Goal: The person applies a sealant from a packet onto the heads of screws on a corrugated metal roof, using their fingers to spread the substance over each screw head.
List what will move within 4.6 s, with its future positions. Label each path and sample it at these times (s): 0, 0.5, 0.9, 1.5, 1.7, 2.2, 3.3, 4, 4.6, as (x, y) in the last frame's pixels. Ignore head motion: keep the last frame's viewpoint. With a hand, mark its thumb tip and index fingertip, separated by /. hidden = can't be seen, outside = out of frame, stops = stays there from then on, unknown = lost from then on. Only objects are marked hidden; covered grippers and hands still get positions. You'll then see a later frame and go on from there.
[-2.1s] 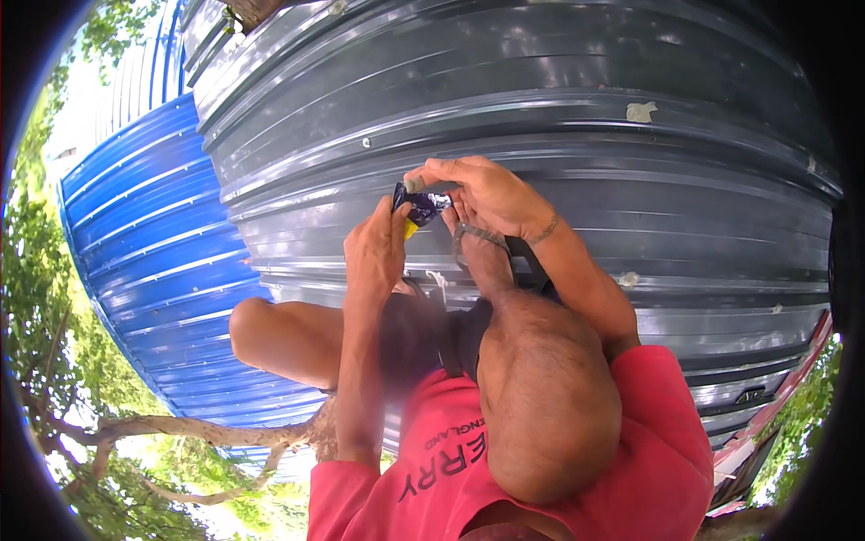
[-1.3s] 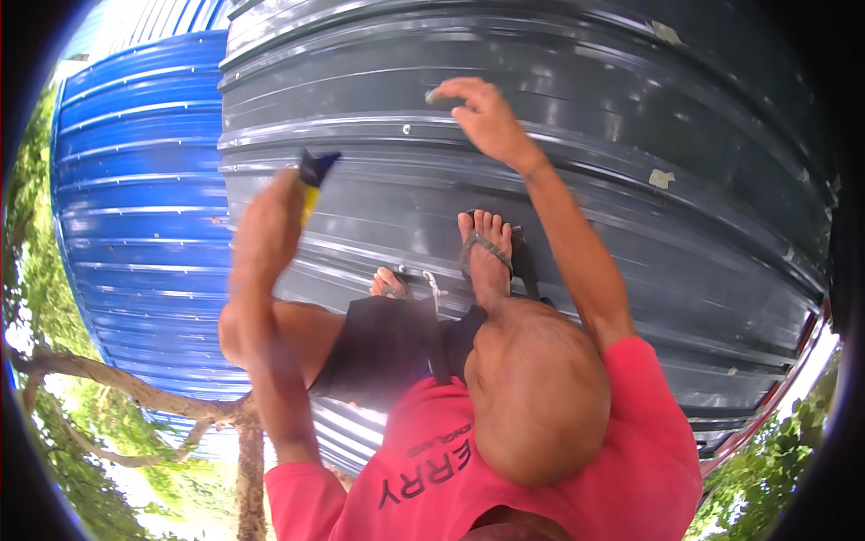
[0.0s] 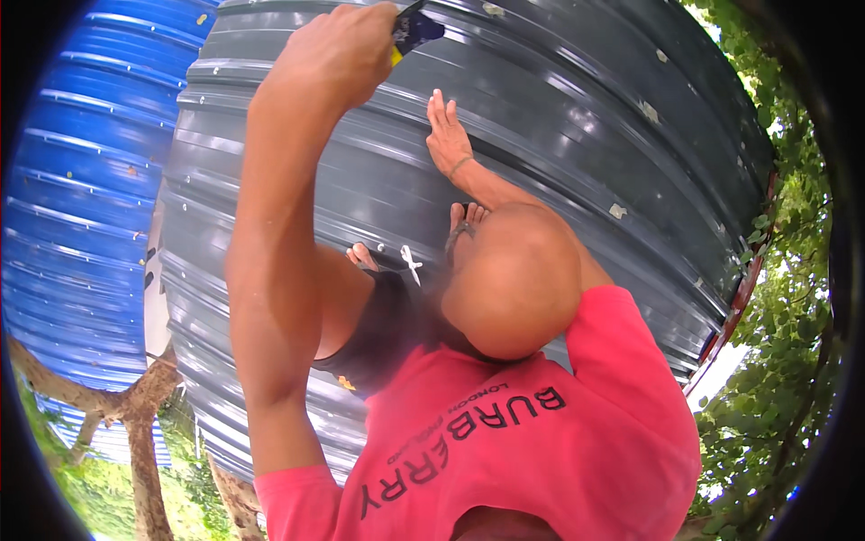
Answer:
yellow and navy sealant packet: (401, 43) (375, 56) (277, 95) (270, 103) (283, 98) (309, 92) (362, 78) (382, 81) (374, 79)
left hand: (378, 33)/(368, 29) (364, 33)/(362, 30) (265, 75)/(270, 60) (257, 75)/(260, 87) (263, 69)/(268, 87) (303, 60)/(301, 63) (360, 50)/(340, 66) (371, 61)/(354, 75) (360, 61)/(350, 79)
right hand: (439, 137)/(442, 128) (463, 117)/(444, 101) (453, 118)/(434, 107) (460, 122)/(441, 103) (462, 130)/(445, 107) (456, 141)/(439, 116) (450, 134)/(434, 115) (457, 140)/(439, 116) (454, 145)/(436, 122)

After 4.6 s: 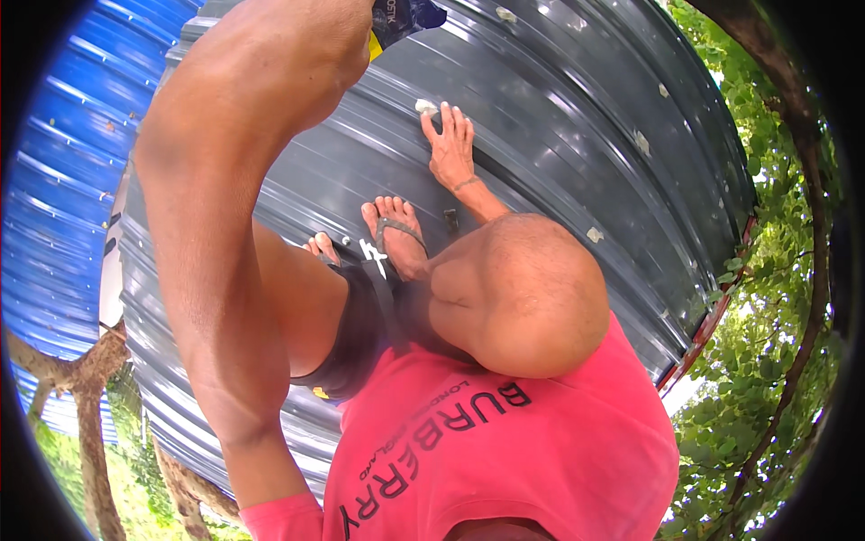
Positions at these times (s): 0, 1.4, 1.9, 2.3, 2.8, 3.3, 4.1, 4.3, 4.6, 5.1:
yellow and navy sealant packet: (381, 37) (354, 47) (360, 40) (376, 43) (378, 39) (361, 45) (446, 14) (493, 32) (507, 60) (466, 90)
left hand: (372, 12)/(353, 33) (358, 12)/(341, 20) (367, 10)/(344, 22) (356, 14)/outside (364, 9)/outside (345, 13)/outside (444, 18)/(445, 3) (502, 42)/(499, 30) (483, 113)/(479, 114) (453, 127)/(449, 140)
right hand: (439, 144)/(424, 117) (449, 135)/(430, 110) (446, 126)/(426, 105) (446, 133)/(426, 110) (444, 139)/(423, 113) (449, 125)/(432, 105) (482, 109)/(523, 88) (468, 77)/(530, 53) (500, 91)/(552, 75) (466, 119)/(501, 88)

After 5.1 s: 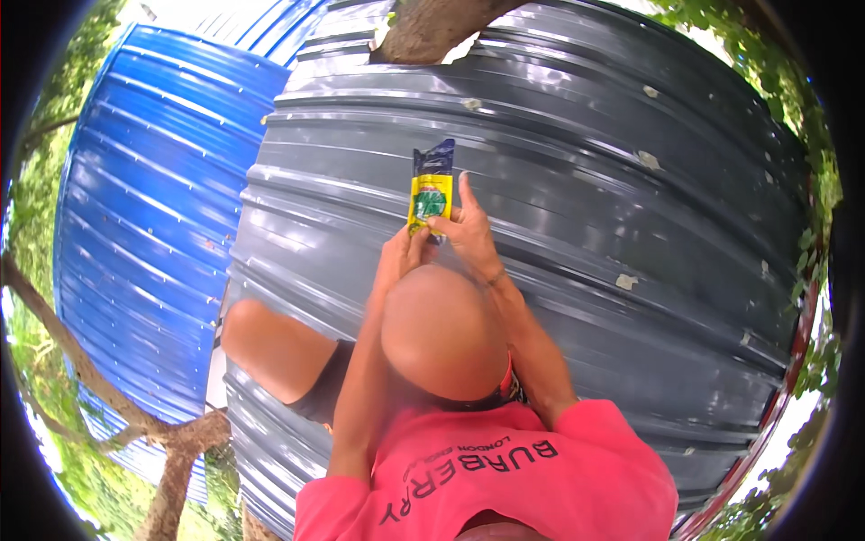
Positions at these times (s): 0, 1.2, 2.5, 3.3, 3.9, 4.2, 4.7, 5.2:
yellow and navy sealant packet: (431, 193) (148, 332) (245, 264) (203, 144) (383, 319) (387, 347) (383, 380) (373, 404)
left hand: (427, 228)/(432, 238) (156, 326)/(168, 309) (251, 288)/(257, 279) (222, 172)/(226, 168) (385, 345)/(386, 345) (388, 368)/(391, 370) (385, 401)/(393, 403) (362, 395)/(373, 396)
right hand: (433, 218)/(469, 178) (487, 214)/(494, 192) (521, 368)/(547, 348) (499, 392)/(533, 375) (430, 373)/(475, 338) (394, 359)/(432, 316) (386, 366)/(422, 319) (369, 396)/(387, 346)

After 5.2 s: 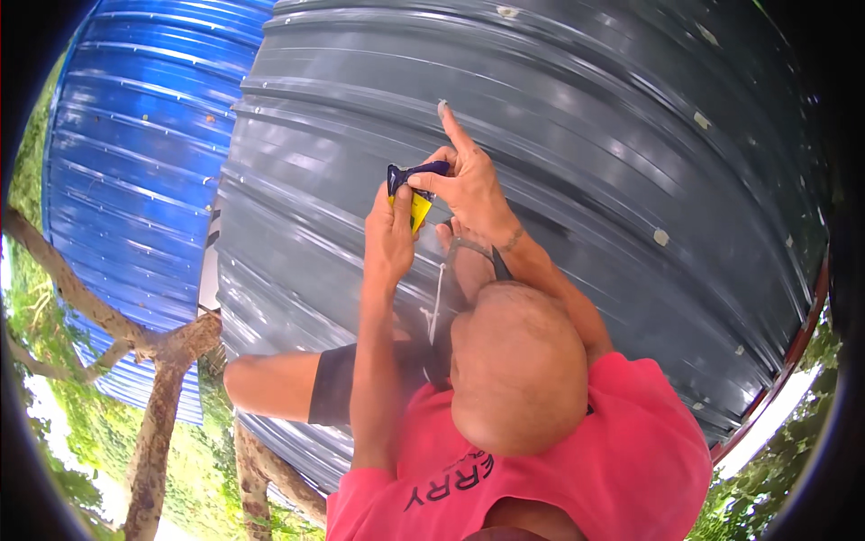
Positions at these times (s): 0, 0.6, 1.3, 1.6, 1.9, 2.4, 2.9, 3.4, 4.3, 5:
yellow and navy sealant packet: (418, 200) (412, 209) (410, 215) (392, 222) (260, 236) (249, 245) (253, 237) (258, 253) (256, 270) (251, 275)
left hand: (403, 182)/(416, 193) (397, 189)/(398, 189) (395, 193)/(396, 197) (374, 210)/(368, 215) (245, 233)/(247, 222) (234, 240)/(236, 226) (237, 233)/(238, 222) (239, 253)/(241, 234) (237, 271)/(236, 250) (233, 275)/(230, 255)
right hand: (416, 180)/(445, 114) (422, 169)/(406, 158) (427, 168)/(406, 179) (453, 158)/(424, 160) (494, 115)/(477, 105) (477, 123)/(454, 118) (474, 134)/(472, 116) (480, 120)/(462, 111) (477, 151)/(471, 123) (482, 146)/(461, 124)

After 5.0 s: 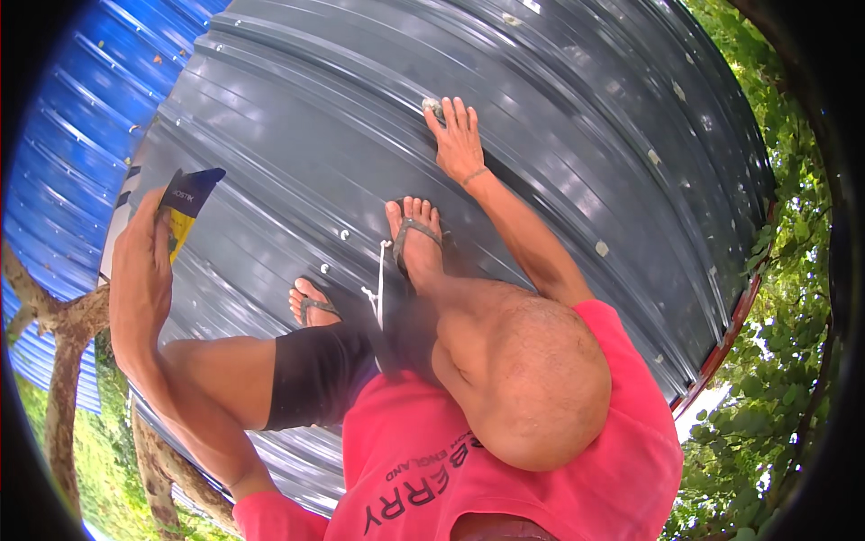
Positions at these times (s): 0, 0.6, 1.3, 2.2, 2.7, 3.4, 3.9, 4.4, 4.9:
yellow and navy sealant packet: (181, 219) (175, 224) (179, 216) (176, 217) (175, 223) (163, 220) (205, 153) (337, 93) (441, 103)
left hand: (161, 214)/(161, 189) (155, 221)/(155, 196) (158, 208)/(161, 184) (155, 208)/(158, 186) (153, 210)/(154, 189) (149, 202)/(153, 193) (206, 141)/(210, 132) (343, 104)/(338, 104) (442, 126)/(434, 120)
right hand: (443, 134)/(430, 108) (438, 131)/(435, 103) (443, 125)/(429, 99) (456, 127)/(437, 102) (456, 132)/(436, 111) (486, 124)/(473, 99) (540, 245)/(565, 223) (549, 221)/(569, 203) (553, 219)/(575, 198)

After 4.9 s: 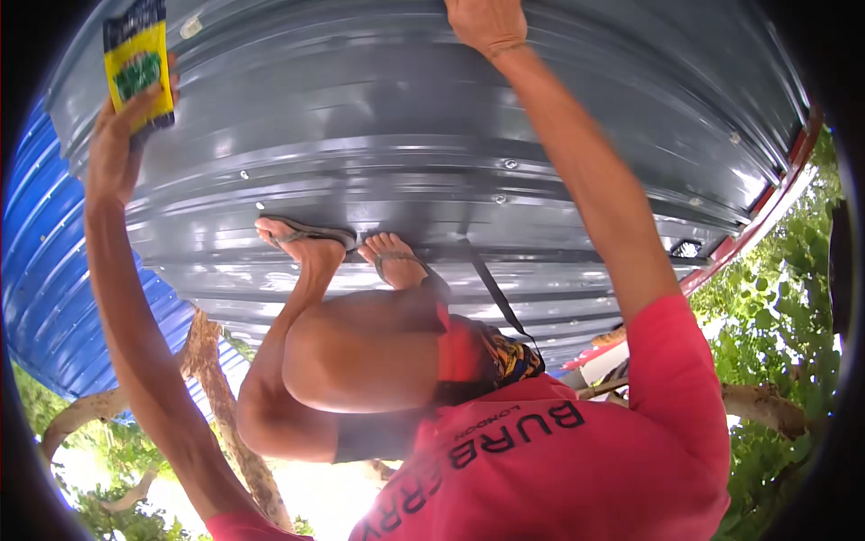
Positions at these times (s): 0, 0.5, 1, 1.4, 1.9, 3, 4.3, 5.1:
yellow and navy sealant packet: (138, 68) (249, 176) (272, 232) (280, 230) (334, 217) (333, 275) (320, 276) (338, 287)
left hand: (153, 82)/(162, 67) (278, 185)/(275, 159) (294, 252)/(284, 224) (306, 251)/(306, 231) (342, 238)/(346, 227) (325, 284)/(328, 276) (332, 300)/(345, 291) (350, 315)/(349, 304)
right hand: outside outside outside (309, 238)/(313, 163) (333, 237)/(330, 186) (330, 274)/(333, 202) (329, 315)/(320, 307) (323, 289)/(318, 261)

